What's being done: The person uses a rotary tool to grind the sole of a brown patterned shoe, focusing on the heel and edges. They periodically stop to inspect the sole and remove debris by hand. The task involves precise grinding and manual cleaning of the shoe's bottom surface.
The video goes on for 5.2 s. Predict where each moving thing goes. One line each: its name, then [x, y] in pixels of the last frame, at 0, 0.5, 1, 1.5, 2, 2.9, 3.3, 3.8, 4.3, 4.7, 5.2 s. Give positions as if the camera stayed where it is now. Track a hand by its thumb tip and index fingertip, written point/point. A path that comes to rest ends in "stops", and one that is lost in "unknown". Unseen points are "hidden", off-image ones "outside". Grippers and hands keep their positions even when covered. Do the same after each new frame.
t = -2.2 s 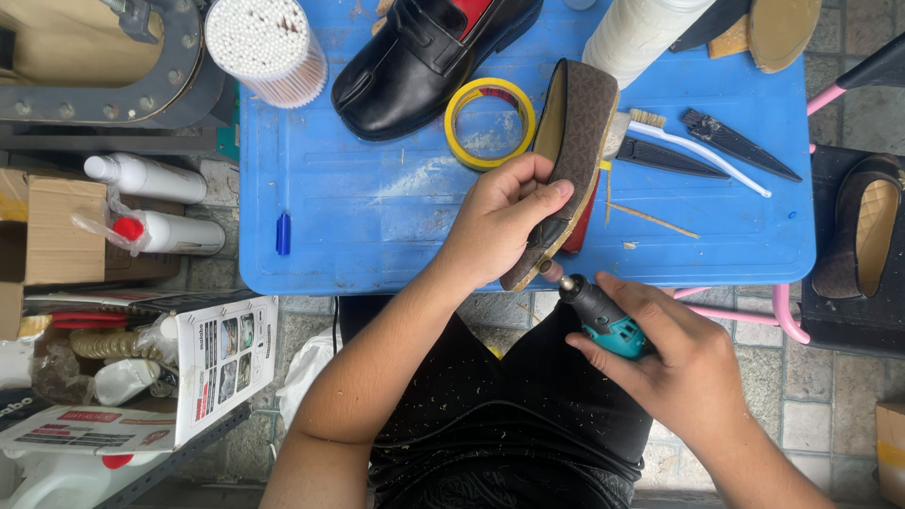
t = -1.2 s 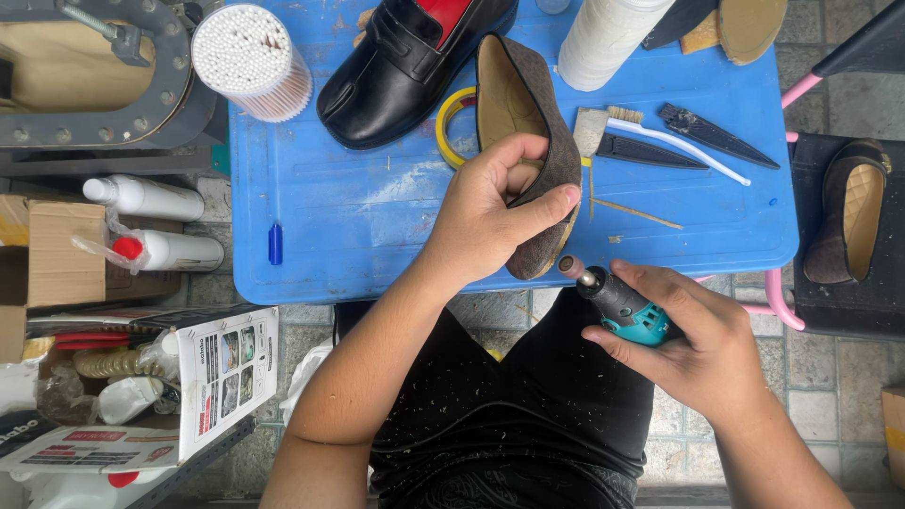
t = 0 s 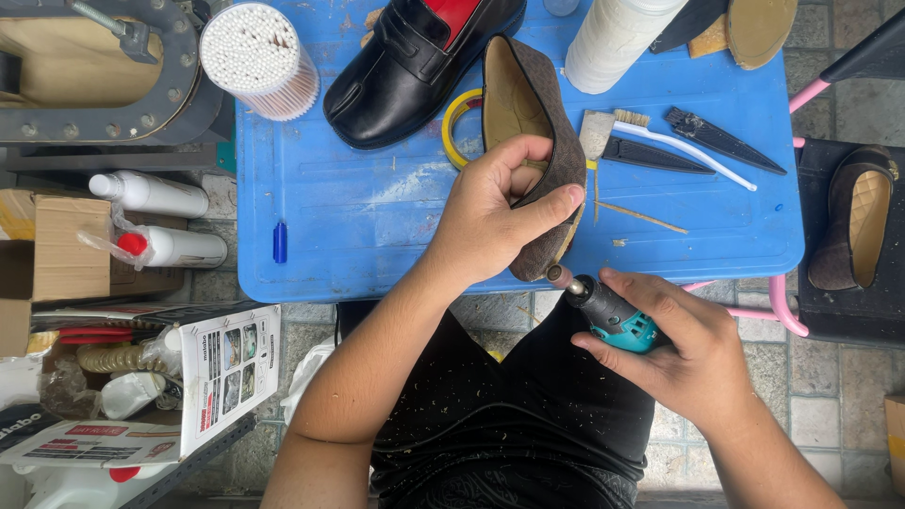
brown patterned flat shoe: [543, 156] [543, 156] [543, 157] [539, 156] [538, 159] [538, 161] [538, 160] [538, 155] [543, 184] [418, 279] [396, 362]
teal and black rotary tool: [614, 315] [607, 320] [613, 304] [621, 302] [627, 288] [624, 293] [615, 306] [627, 320] [672, 322] [625, 338] [582, 341]
left hand: [577, 194]/[572, 165] [577, 192]/[572, 165] [573, 192]/[569, 163] [568, 189]/[564, 161] [563, 195]/[560, 166] [560, 200]/[561, 173] [563, 198]/[560, 169] [571, 184]/[565, 155] [543, 239]/[526, 138] [474, 299]/[416, 261] [395, 382]/[381, 298]
right hand: [580, 347]/[611, 279] [578, 350]/[606, 285] [579, 335]/[618, 273] [586, 335]/[626, 270] [590, 322]/[628, 252] [589, 327]/[624, 256] [586, 342]/[613, 271] [593, 357]/[624, 288] [635, 353]/[682, 284] [593, 369]/[619, 297] [561, 370]/[564, 300]

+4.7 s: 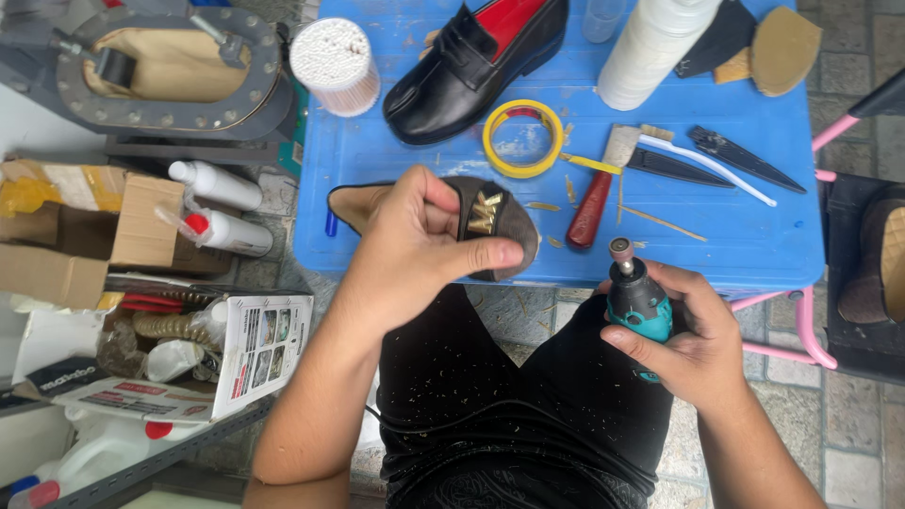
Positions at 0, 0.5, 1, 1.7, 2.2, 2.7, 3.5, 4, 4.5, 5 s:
brown patterned flat shoe: [460, 223] [432, 293] [438, 309] stops
teal and black rotary tool: [638, 308] [598, 311] [555, 295] [543, 297] [534, 305] [532, 307] [528, 310] [529, 310] [542, 296] [531, 313]
left hand: [506, 243]/[459, 210] [431, 306]/[425, 240] [445, 281]/[451, 250] [452, 284]/[456, 253] stops
right hand: [606, 336]/[634, 270] [576, 337]/[584, 274] [537, 333]/[539, 268] [525, 332]/[528, 268] [520, 344]/[518, 276] [518, 342]/[516, 279] [514, 343]/[514, 282] [512, 343]/[514, 283] [522, 332]/[532, 271] [516, 349]/[518, 288]

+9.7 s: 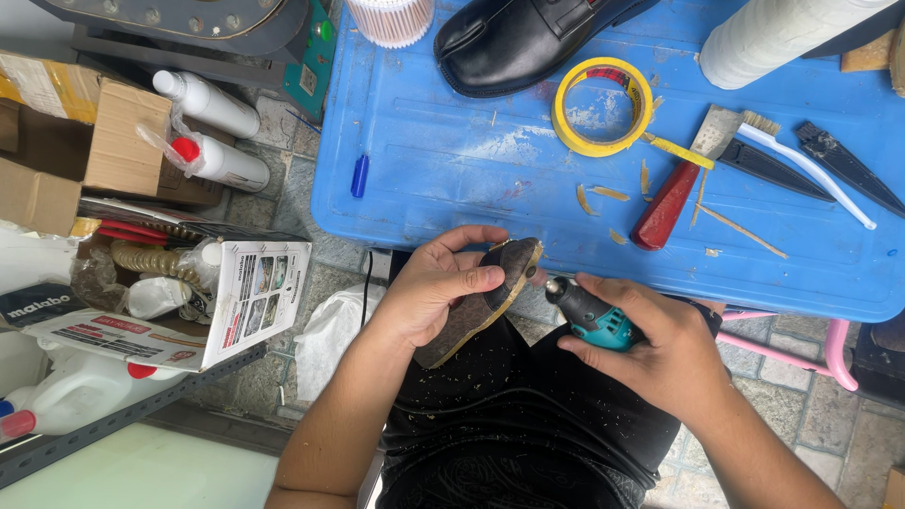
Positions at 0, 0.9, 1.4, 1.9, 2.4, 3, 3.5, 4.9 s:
brown patterned flat shoe: [478, 303] [496, 265] [505, 256] stops
teal and black rotary tool: [593, 315] [642, 306] [649, 269] [640, 252] [637, 256] [636, 254] [632, 258] [628, 264]
left hand: [499, 273]/[506, 235] [529, 245]/[541, 176] [550, 213]/[562, 159] [549, 210]/[562, 160] [550, 207]/[562, 160] stops
right hand: [566, 348]/[583, 283] [606, 336]/[641, 272] [616, 303]/[647, 234] [607, 284]/[636, 216] [604, 288]/[632, 219] [606, 285]/[634, 214] [602, 288]/[627, 223] [598, 297]/[620, 222]

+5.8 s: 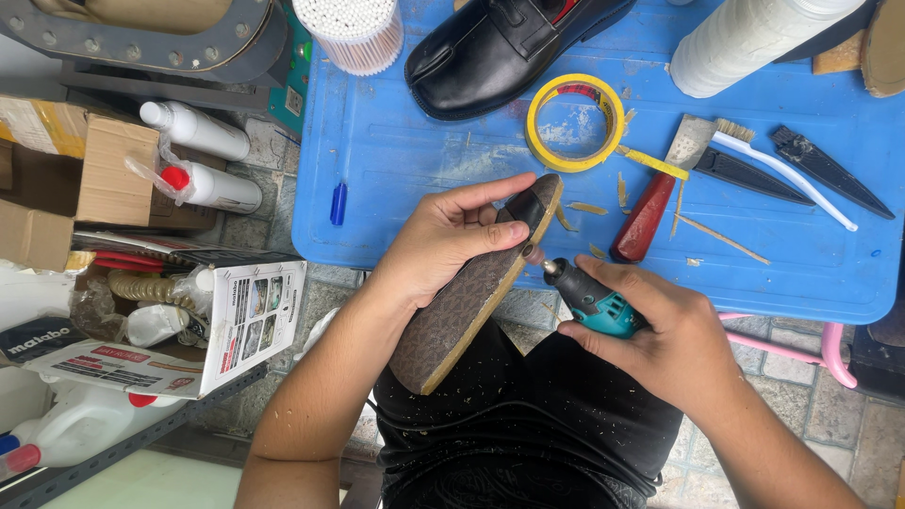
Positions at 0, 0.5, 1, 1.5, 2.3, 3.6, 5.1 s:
teal and black rotary tool: [593, 300] [600, 290] [600, 289] [610, 281] [600, 287] [585, 303] [612, 267]
right hand: [568, 336]/[583, 262] [573, 324]/[592, 252] [571, 321]/[593, 250] [581, 310]/[606, 239] [575, 321]/[594, 248] [560, 337]/[575, 266] [582, 304]/[606, 231]

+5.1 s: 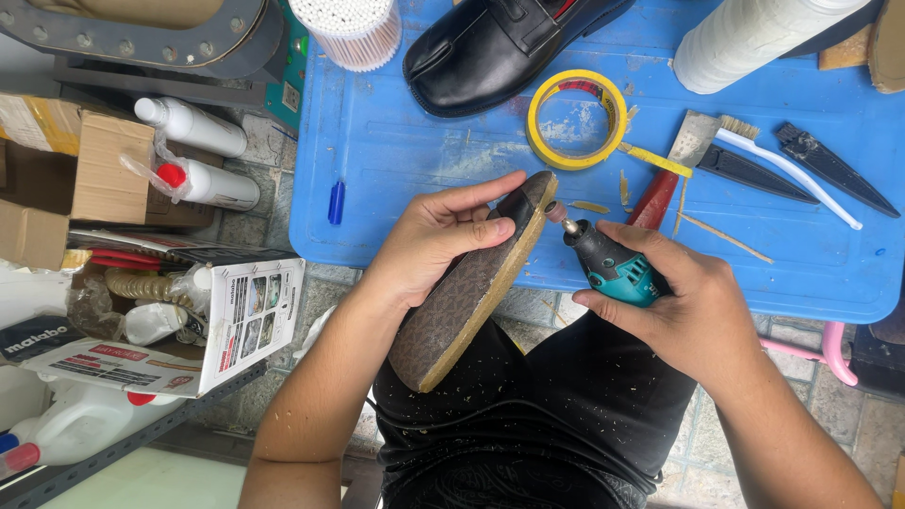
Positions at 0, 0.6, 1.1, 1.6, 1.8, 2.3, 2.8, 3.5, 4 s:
brown patterned flat shoe: [471, 283] [469, 283] [470, 283] [470, 283] [470, 284] [471, 283] [476, 260] [474, 282] [450, 288]
teal and black rotary tool: [612, 266] [611, 265] [611, 263] [597, 286] [591, 299] [589, 302] [626, 290] [638, 306] [624, 302]
left hand: [510, 228]/[521, 178] [508, 230]/[521, 180] [510, 230]/[525, 181] [509, 227]/[521, 178] [509, 225]/[523, 177] [510, 220]/[523, 169] [506, 225]/[518, 151] [496, 291]/[494, 219] [425, 263]/[471, 214]
right hand: [582, 304]/[606, 230] [583, 304]/[605, 227] [583, 299]/[604, 226] [572, 323]/[590, 246] [566, 335]/[580, 259] [563, 338]/[576, 263] [594, 321]/[624, 252] [608, 336]/[631, 264] [597, 329]/[613, 260]

